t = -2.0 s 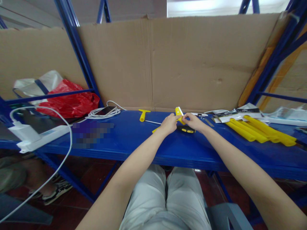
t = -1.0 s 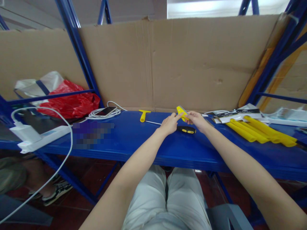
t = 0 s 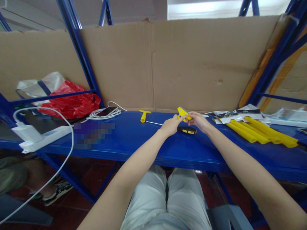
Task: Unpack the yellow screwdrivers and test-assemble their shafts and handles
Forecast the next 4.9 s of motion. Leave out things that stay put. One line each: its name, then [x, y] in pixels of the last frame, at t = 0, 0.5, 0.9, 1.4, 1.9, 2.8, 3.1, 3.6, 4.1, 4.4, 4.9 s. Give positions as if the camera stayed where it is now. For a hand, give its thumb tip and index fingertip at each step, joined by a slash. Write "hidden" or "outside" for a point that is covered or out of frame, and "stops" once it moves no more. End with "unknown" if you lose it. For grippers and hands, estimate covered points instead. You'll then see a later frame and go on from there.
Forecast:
yellow T-shaped plastic handle: [179, 118] [178, 117] [173, 112] [173, 125] [174, 126] [174, 127] [174, 127] [174, 128] stops
left hand: [175, 124]/[186, 116] [174, 123]/[185, 115] [173, 118]/[178, 104] [177, 122]/[176, 108] [179, 124]/[177, 110] [179, 124]/[177, 110] [179, 124]/[177, 110] [180, 125]/[179, 114] [182, 126]/[182, 116] stops
right hand: [187, 115]/[186, 115] [185, 112]/[184, 115] [201, 114]/[198, 113] [205, 121]/[202, 119] [204, 120]/[204, 117] [205, 121]/[203, 119] [206, 122]/[204, 122] [207, 123]/[204, 123] [189, 115]/[188, 116] [186, 116]/[186, 117] [185, 117]/[185, 118]

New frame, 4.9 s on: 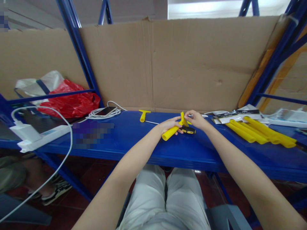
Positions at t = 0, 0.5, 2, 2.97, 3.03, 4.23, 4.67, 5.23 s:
yellow T-shaped plastic handle: [175, 129] [175, 130] [171, 124] stops
long screwdriver with black and yellow grip: [186, 130] [186, 130] [185, 131] [197, 111] [198, 110] [227, 103] [222, 104] [222, 104]
left hand: [182, 126]/[183, 116] [182, 126]/[184, 115] [174, 119]/[171, 111] [174, 119]/[170, 109] [174, 118]/[169, 109] [172, 120]/[170, 113] [173, 121]/[174, 115] [173, 121]/[174, 115]
right hand: [185, 117]/[185, 118] [184, 116]/[183, 113] [180, 132]/[179, 129] [195, 113]/[199, 108] [197, 109]/[202, 106] [239, 97]/[238, 100] [233, 99]/[233, 102] [234, 99]/[233, 102]

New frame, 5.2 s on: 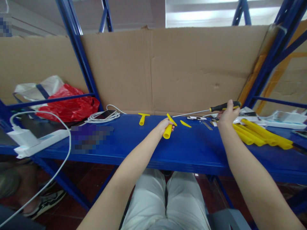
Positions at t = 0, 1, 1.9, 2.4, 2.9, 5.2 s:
long screwdriver with black and yellow grip: [220, 107] hidden [218, 107] [214, 108] [210, 108] [208, 109]
left hand: [172, 124]/[173, 118] [173, 124]/[173, 117] [172, 124]/[168, 115] [170, 123]/[166, 114] [169, 122]/[162, 113] [166, 122]/[161, 113]

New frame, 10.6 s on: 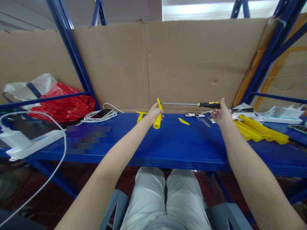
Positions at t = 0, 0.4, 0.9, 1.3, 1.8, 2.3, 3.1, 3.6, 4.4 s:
yellow T-shaped plastic handle: [158, 117] [154, 121] [152, 110] [153, 119] [153, 122] stops
long screwdriver with black and yellow grip: [207, 105] [202, 104] [199, 93] [198, 98] [197, 105] [197, 108] [197, 105] stops
left hand: [162, 112]/[160, 103] [159, 116]/[157, 107] [156, 106]/[153, 96] [157, 115]/[156, 104] [157, 118]/[156, 109] stops
right hand: [222, 96]/[219, 104] [213, 98]/[211, 103] [211, 88]/[209, 94] unknown

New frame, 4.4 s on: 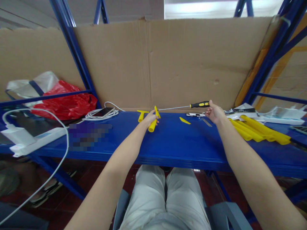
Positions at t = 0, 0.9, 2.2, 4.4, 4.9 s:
long screwdriver with black and yellow grip: [198, 105] [199, 107] [199, 107] [207, 126] [209, 126]
left hand: [158, 119]/[156, 110] [158, 119]/[156, 110] [158, 119]/[156, 110] [160, 120]/[159, 113] [161, 120]/[161, 114]
right hand: [209, 97]/[210, 105] [208, 101]/[205, 106] [208, 101]/[205, 107] [206, 117]/[209, 116] [207, 122]/[210, 122]

